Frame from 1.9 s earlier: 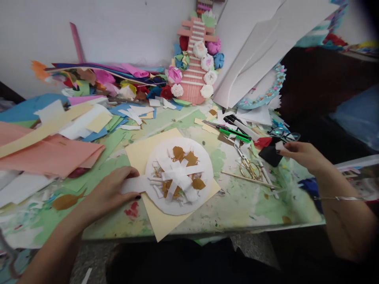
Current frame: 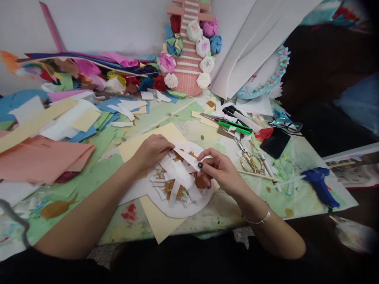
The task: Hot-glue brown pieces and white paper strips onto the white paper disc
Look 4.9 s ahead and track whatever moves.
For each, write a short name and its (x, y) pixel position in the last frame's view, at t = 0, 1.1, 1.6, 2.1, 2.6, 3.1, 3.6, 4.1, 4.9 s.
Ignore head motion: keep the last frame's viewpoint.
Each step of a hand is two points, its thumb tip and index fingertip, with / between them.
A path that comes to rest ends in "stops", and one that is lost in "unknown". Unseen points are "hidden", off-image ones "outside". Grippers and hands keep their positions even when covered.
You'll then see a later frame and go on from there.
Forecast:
blue hot glue gun: (319, 181) hidden hidden (315, 157) (215, 130) (201, 145) (197, 150) (199, 150) (200, 148)
white paper strip: (188, 158) (176, 142) (179, 143) (153, 128) (170, 141) (170, 140) (173, 141) stops
left hand: (178, 144)/(183, 146) (180, 143)/(177, 140) (177, 144)/(175, 138) (164, 127)/(161, 126) (178, 148)/(177, 147) stops

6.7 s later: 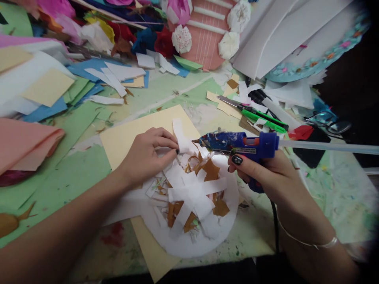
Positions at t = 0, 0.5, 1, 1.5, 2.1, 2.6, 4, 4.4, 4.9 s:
blue hot glue gun: (242, 146) (256, 145) (269, 148) (285, 146) (312, 145) (340, 160) (377, 139) outside (375, 146)
white paper strip: (181, 136) (181, 136) (179, 136) (182, 136) (190, 141) (190, 141) (192, 133) (208, 150) (208, 150)
brown leaf-shaped piece: (200, 152) (200, 152) (200, 152) (200, 152) (200, 152) (200, 152) (200, 152) (186, 151) (205, 158)
left hand: (183, 148)/(189, 151) (177, 148)/(189, 151) (176, 146)/(187, 151) (185, 144)/(188, 138) (196, 144)/(193, 123) (208, 168)/(217, 159) (190, 117)/(186, 111) (196, 139)/(184, 132) (208, 152)/(207, 155)
right hand: (241, 155)/(239, 165) (254, 158)/(251, 159) (269, 159)/(259, 170) (282, 157)/(275, 164) (319, 158)/(298, 166) (365, 184)/(316, 179) outside/(348, 160) outside/(361, 165) outside/(343, 164)

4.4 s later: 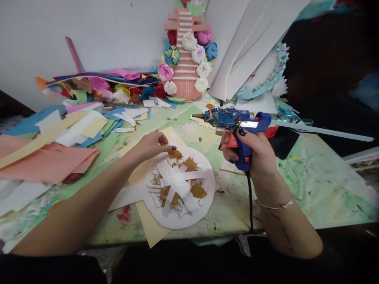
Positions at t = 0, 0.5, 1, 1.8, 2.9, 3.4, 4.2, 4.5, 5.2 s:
blue hot glue gun: (240, 125) (235, 126) (237, 125) (242, 123) (242, 124) (249, 120) (270, 121) (286, 138) (272, 194)
white paper strip: (172, 140) (172, 140) (172, 140) (172, 140) (172, 140) (172, 140) (171, 144) (181, 149) (208, 187)
brown leaf-shaped piece: (175, 154) (180, 153) (163, 116) (188, 152) (184, 158) (204, 176) stops
left hand: (182, 145)/(174, 142) (183, 148)/(183, 151) (164, 113)/(164, 113) (192, 145)/(191, 143) (188, 156)/(190, 159) (181, 132)/(175, 128) (185, 135)/(178, 134) (193, 146)/(188, 144) (204, 178)/(202, 178)
right hand: (245, 127)/(239, 136) (241, 131)/(233, 138) (242, 129)/(236, 138) (246, 128)/(240, 136) (245, 128)/(238, 138) (255, 125)/(244, 133) (276, 126)/(263, 133) (295, 145)/(274, 149) (275, 203)/(261, 205)

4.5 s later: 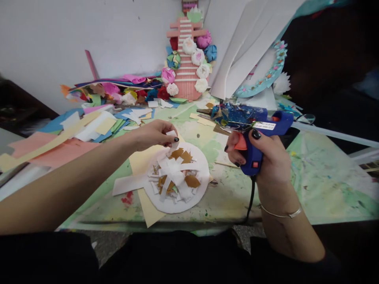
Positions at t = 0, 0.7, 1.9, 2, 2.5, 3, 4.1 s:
blue hot glue gun: (255, 123) (254, 178) (220, 204) (222, 204) (218, 202) stops
white paper strip: (172, 137) (195, 170) (199, 174) stops
left hand: (187, 139)/(184, 137) (197, 166)/(196, 168) (197, 177)/(200, 178) (196, 175)/(199, 175) (193, 172)/(196, 171) (191, 171)/(195, 170) (191, 172)/(196, 173)
right hand: (260, 127)/(248, 134) (254, 185)/(244, 189) (226, 215)/(230, 218) (226, 215)/(230, 218) (222, 213)/(223, 213) (222, 210)/(227, 216) (221, 212)/(225, 217)

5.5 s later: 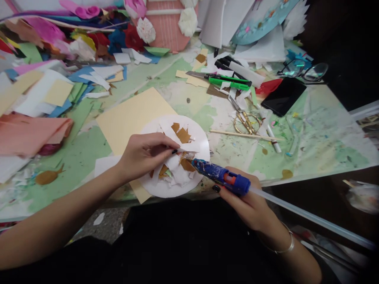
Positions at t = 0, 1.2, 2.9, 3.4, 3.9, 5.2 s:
blue hot glue gun: (222, 176) (220, 180) hidden hidden (333, 130) (321, 124)
white paper disc with handle: (174, 156) (174, 156) (158, 132) (152, 125) (146, 118) (149, 122)
white paper strip: (188, 148) (188, 149) (166, 119) (161, 111) (155, 103) (160, 115)
brown leaf-shaped piece: (182, 134) (182, 134) (173, 115) (170, 110) (167, 105) (172, 113)
left hand: (182, 147)/(187, 146) (187, 184)/(201, 160) (165, 167)/(177, 158) unknown

